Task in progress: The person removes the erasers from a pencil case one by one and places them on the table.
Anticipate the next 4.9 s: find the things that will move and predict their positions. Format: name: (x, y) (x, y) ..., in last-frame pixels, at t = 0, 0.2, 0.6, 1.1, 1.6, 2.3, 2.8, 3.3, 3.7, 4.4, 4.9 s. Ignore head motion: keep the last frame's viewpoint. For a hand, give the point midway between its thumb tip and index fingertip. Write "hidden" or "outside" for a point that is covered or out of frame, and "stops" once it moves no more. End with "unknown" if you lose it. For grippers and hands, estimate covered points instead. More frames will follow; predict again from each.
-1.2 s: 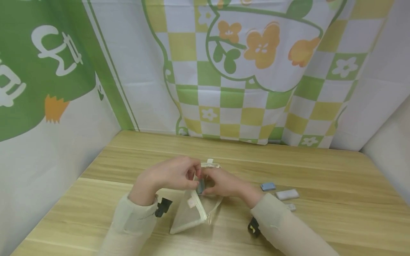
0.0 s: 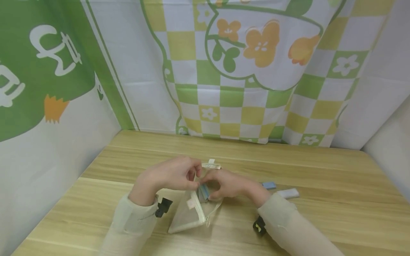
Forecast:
long blue-green eraser: (205, 191) (206, 192) (207, 193) (208, 194) (212, 195) (218, 199) (224, 200) (230, 200) (235, 202) (243, 201) (252, 198)
right hand: (198, 189) (200, 190) (201, 191) (202, 192) (205, 193) (210, 197) (217, 197) (222, 198) (227, 199) (234, 198) (243, 196)

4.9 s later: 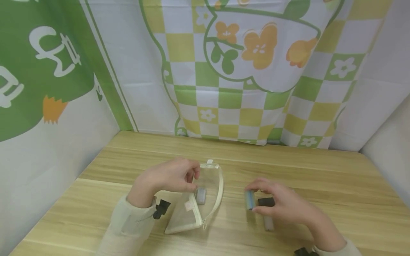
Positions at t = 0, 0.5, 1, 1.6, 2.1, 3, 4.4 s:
long blue-green eraser: (250, 200) (258, 198) (265, 201) (273, 208) (277, 216) (277, 218) (277, 220)
right hand: (241, 197) (248, 196) (256, 199) (263, 205) (269, 213) (268, 216) (265, 208)

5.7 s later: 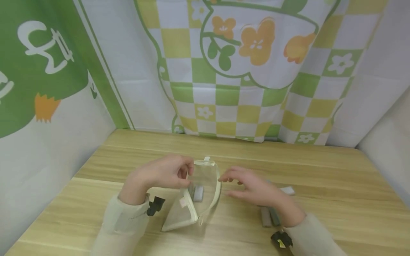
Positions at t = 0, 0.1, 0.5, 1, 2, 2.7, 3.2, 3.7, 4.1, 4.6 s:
gray-green eraser: (192, 192) (192, 192) (192, 192) (192, 192) (191, 193) (195, 196) (196, 198) (196, 198) (197, 199) (199, 199)
right hand: (216, 185) (212, 186) (202, 188) (190, 189) (185, 194) (190, 197) (192, 200) stops

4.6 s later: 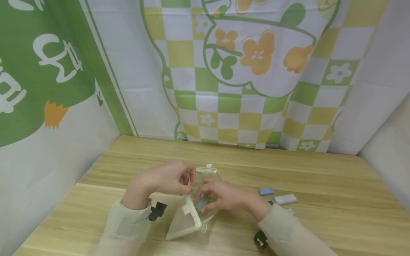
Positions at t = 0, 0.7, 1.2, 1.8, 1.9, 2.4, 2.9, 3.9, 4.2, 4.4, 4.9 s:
gray-green eraser: (202, 204) (206, 205) (210, 205) (222, 199) (225, 199) (232, 201) (240, 204) (259, 207) (264, 208) (268, 208) (276, 208)
right hand: (195, 205) (198, 207) (202, 206) (213, 200) (215, 200) (223, 203) (231, 205) (249, 207) (254, 209) (257, 208) (266, 208)

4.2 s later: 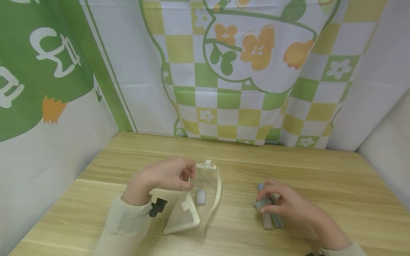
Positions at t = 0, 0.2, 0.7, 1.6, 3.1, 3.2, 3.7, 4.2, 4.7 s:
gray-green eraser: (263, 203) (266, 203) (275, 203) (286, 207) (292, 218) stops
right hand: (253, 204) (255, 204) (265, 203) (276, 208) (282, 219) (282, 219) (283, 217) (282, 212) (275, 202)

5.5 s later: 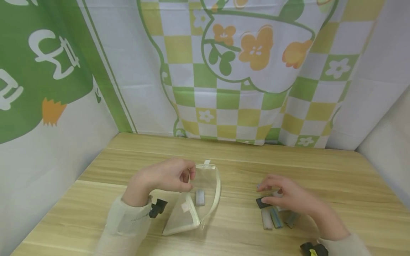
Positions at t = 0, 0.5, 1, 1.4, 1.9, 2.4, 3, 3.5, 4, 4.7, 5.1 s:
pale gray eraser: (200, 198) (200, 198) (200, 198) (200, 198) (200, 198) (200, 198) (201, 199) (201, 203) (202, 209) (204, 213) (204, 212)
right hand: (253, 194) (235, 189) (221, 188) (211, 189) (202, 190) (196, 196) (197, 200) (199, 201) (201, 208) (204, 210) (205, 209)

